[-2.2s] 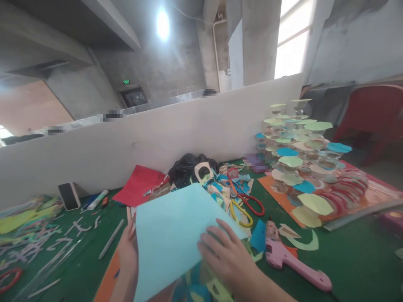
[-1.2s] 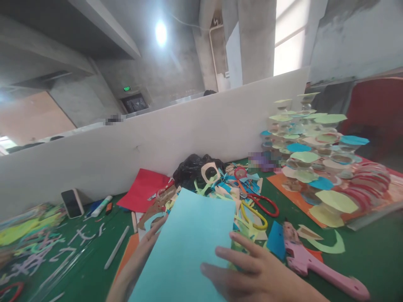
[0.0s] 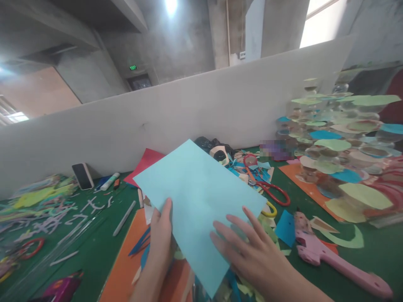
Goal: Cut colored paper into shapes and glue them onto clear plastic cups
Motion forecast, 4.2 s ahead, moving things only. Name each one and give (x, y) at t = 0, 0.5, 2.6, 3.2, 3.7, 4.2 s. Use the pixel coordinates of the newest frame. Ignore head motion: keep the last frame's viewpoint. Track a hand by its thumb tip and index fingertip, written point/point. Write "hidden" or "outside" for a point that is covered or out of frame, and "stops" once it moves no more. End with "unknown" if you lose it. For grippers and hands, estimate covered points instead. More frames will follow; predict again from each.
light blue paper sheet: (198, 206) (196, 195) (201, 200) (210, 213) (209, 209) (217, 198)
right hand: (225, 250)/(211, 239) (232, 229)/(234, 244) (236, 218)/(236, 225) (235, 216)/(232, 198) (236, 216)/(234, 194) (233, 197)/(247, 212)

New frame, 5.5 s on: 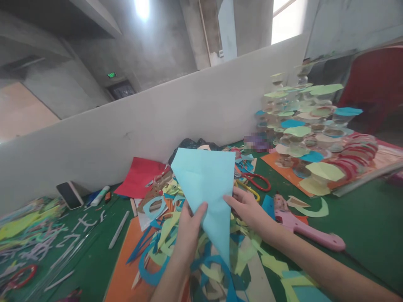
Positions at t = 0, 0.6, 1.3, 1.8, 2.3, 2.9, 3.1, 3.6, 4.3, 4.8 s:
light blue paper sheet: (209, 186) (213, 189) (218, 184) (220, 177) (222, 174) (222, 173) stops
left hand: (206, 200)/(198, 193) (214, 205)/(207, 196) (231, 217)/(224, 210) (227, 211)/(221, 211) stops
right hand: (220, 195)/(220, 198) (224, 190)/(224, 194) (230, 182)/(234, 190) (233, 181)/(235, 189) (232, 179)/(232, 188) (232, 180)/(229, 183) (232, 180)/(229, 182) (233, 179)/(228, 180) (233, 177)/(228, 179) (237, 174)/(230, 179)

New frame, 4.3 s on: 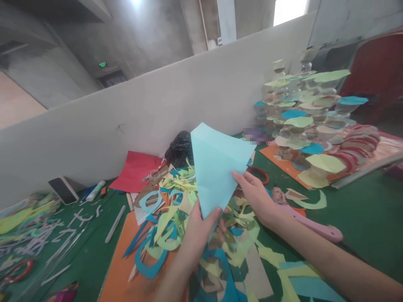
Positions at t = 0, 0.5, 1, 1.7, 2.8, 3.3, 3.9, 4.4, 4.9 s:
light blue paper sheet: (219, 164) (219, 164) (218, 163) (221, 164) (211, 180) (214, 186) (209, 183) (209, 194) (207, 195)
left hand: (224, 205)/(215, 200) (225, 205)/(217, 202) (225, 206)/(215, 201) (225, 207)/(217, 201) (204, 194)/(208, 196) (200, 196)/(204, 210) (196, 193)/(203, 195) (187, 194)/(198, 194) (175, 188)/(182, 186)
right hand: (230, 171)/(225, 172) (235, 167)/(227, 173) (236, 167)/(228, 173) (235, 167)/(233, 177) (226, 175)/(237, 192) (227, 173)/(237, 191) (225, 179)/(238, 195) (224, 190)/(239, 203) (223, 197)/(239, 211)

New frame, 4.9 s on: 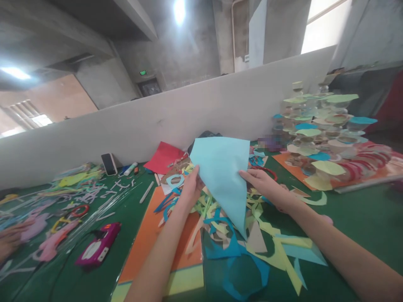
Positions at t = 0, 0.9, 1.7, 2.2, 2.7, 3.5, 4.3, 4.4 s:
light blue paper sheet: (225, 172) (228, 175) (231, 180) (240, 179) (244, 149) (291, 165) (256, 152) (247, 153)
left hand: (201, 165)/(205, 166) (198, 165)/(198, 166) (195, 165)/(196, 168) (201, 173)/(200, 180) (193, 163)/(193, 168) (232, 179)/(236, 186) (208, 169)/(211, 175) (201, 168)/(203, 174)

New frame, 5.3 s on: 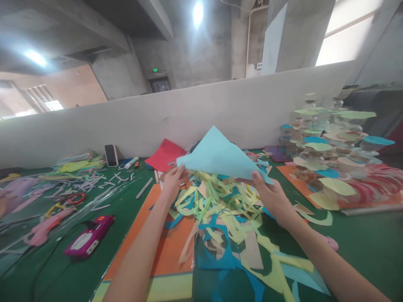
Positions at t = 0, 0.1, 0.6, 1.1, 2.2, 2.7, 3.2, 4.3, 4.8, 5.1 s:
light blue paper sheet: (218, 156) (216, 158) (205, 165) (204, 172) (226, 168) (242, 161) (245, 160) (239, 163) (222, 152) (215, 151)
pink hot glue gun: (329, 242) (329, 242) (329, 242) (329, 242) (329, 242) (329, 242) (329, 242) (329, 242) (329, 242) (298, 223)
left hand: (185, 165)/(185, 169) (183, 164)/(184, 169) (172, 166)/(172, 167) (175, 167)/(176, 166) (207, 173)/(207, 171) (225, 191)/(223, 186) (226, 190)/(225, 183) (224, 186)/(221, 180) (214, 177)/(208, 169) (211, 174)/(204, 166)
right hand: (249, 172)/(237, 183) (247, 173)/(233, 187) (242, 180)/(223, 189) (232, 182)/(225, 192) (243, 173)/(237, 177) (254, 169)/(246, 170) (245, 173)/(242, 178) (242, 176)/(237, 182) (300, 214)/(291, 206) (306, 233)/(305, 223)

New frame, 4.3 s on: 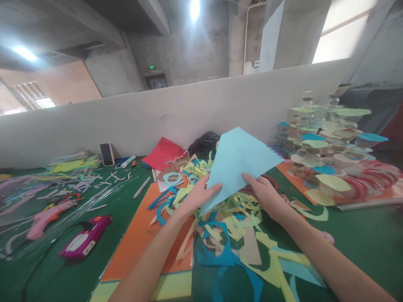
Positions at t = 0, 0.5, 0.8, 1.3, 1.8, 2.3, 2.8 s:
light blue paper sheet: (238, 161) (221, 150) (214, 149) (214, 152) (210, 147) (210, 149) (198, 143)
pink hot glue gun: (325, 236) (325, 236) (295, 219) (303, 214) (312, 219) (323, 225) (323, 225)
left hand: (223, 183)/(220, 178) (213, 175)/(207, 167) (209, 172)/(202, 164) (209, 173)/(201, 165) (206, 171)/(198, 163) (204, 171)/(197, 164) (195, 168)/(189, 162)
right hand: (241, 174)/(236, 179) (298, 210)/(289, 202) (303, 229)/(302, 219) (312, 226)/(303, 210) (280, 196)/(274, 190) (256, 182)/(260, 180) (257, 176)/(265, 173)

